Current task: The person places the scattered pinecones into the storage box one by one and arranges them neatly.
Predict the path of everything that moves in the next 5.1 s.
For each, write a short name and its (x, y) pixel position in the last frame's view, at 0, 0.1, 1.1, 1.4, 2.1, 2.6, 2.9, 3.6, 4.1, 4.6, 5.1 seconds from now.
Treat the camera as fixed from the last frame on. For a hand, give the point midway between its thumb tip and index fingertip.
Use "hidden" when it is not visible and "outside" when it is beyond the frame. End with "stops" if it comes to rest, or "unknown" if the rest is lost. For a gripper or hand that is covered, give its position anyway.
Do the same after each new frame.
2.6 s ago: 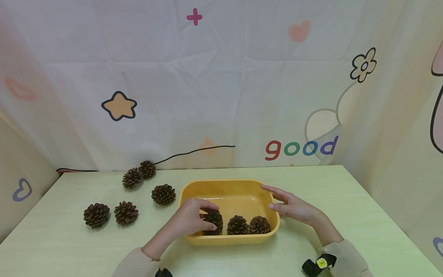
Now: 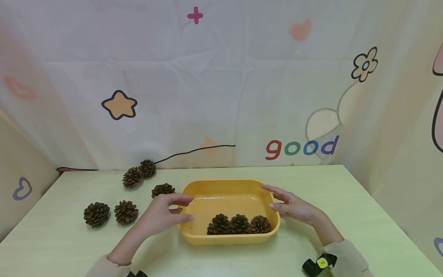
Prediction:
brown pinecone: (126, 212) (126, 212) (126, 212) (126, 212) (126, 212) (126, 212) (127, 212) (128, 213) (129, 214) (133, 215) (144, 215)
left hand: (198, 204) (194, 204) (149, 196) (138, 194) (132, 196) (135, 197) (138, 200) (139, 204) (140, 204) (143, 206) (153, 204)

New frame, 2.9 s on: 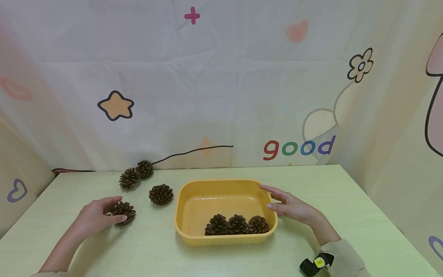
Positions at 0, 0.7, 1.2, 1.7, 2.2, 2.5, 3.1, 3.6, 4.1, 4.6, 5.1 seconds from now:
brown pinecone: (124, 213) (125, 215) (126, 215) (130, 216) (142, 216) (148, 215) (163, 209) (175, 207) (187, 207) (193, 212) (195, 216)
left hand: (135, 201) (136, 205) (137, 205) (141, 207) (151, 205) (157, 204) (170, 200) (181, 199) (192, 201) (199, 205) (202, 208)

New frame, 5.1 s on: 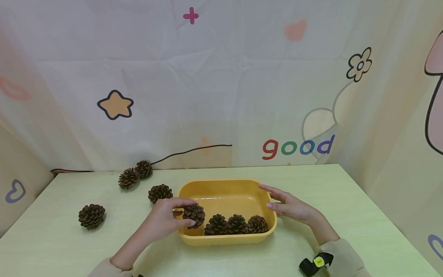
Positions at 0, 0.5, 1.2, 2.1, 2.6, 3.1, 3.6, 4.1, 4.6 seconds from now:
brown pinecone: (194, 215) (190, 216) (192, 221) (196, 225) stops
left hand: (201, 208) (199, 208) (202, 213) (204, 218) (204, 218) (200, 213) (186, 206) (161, 200) (133, 199)

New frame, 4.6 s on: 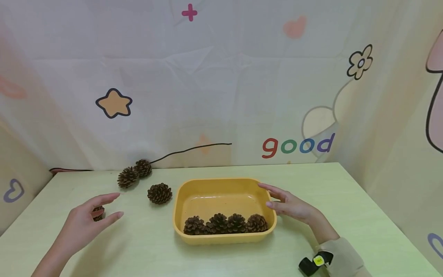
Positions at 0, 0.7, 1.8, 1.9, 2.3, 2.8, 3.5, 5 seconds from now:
brown pinecone: (97, 214) (97, 214) (92, 215) (92, 215) (92, 215) (95, 215) (106, 213) (143, 203)
left hand: (132, 198) (107, 195) (103, 203) (104, 204) (105, 205) (108, 205) (119, 205) (152, 194)

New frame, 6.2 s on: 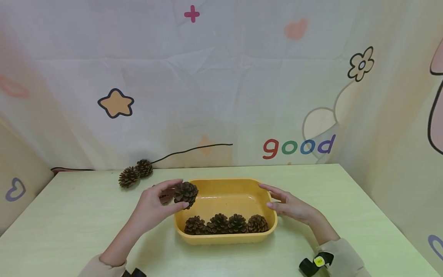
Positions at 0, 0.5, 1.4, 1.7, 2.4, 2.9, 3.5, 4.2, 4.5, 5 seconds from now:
brown pinecone: (186, 195) (202, 193) (239, 196) (246, 196) (253, 201) (254, 202) stops
left hand: (191, 188) (206, 187) (240, 189) (248, 189) (255, 194) (254, 196) (253, 197) (253, 198) (252, 196) (243, 190)

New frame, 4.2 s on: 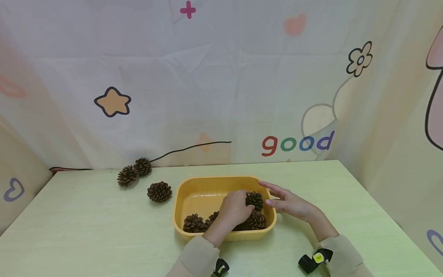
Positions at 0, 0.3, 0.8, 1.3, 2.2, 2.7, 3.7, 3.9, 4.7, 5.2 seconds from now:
left hand: (252, 195) (251, 194) (242, 187) (218, 184) (184, 179) (172, 178) (165, 185) stops

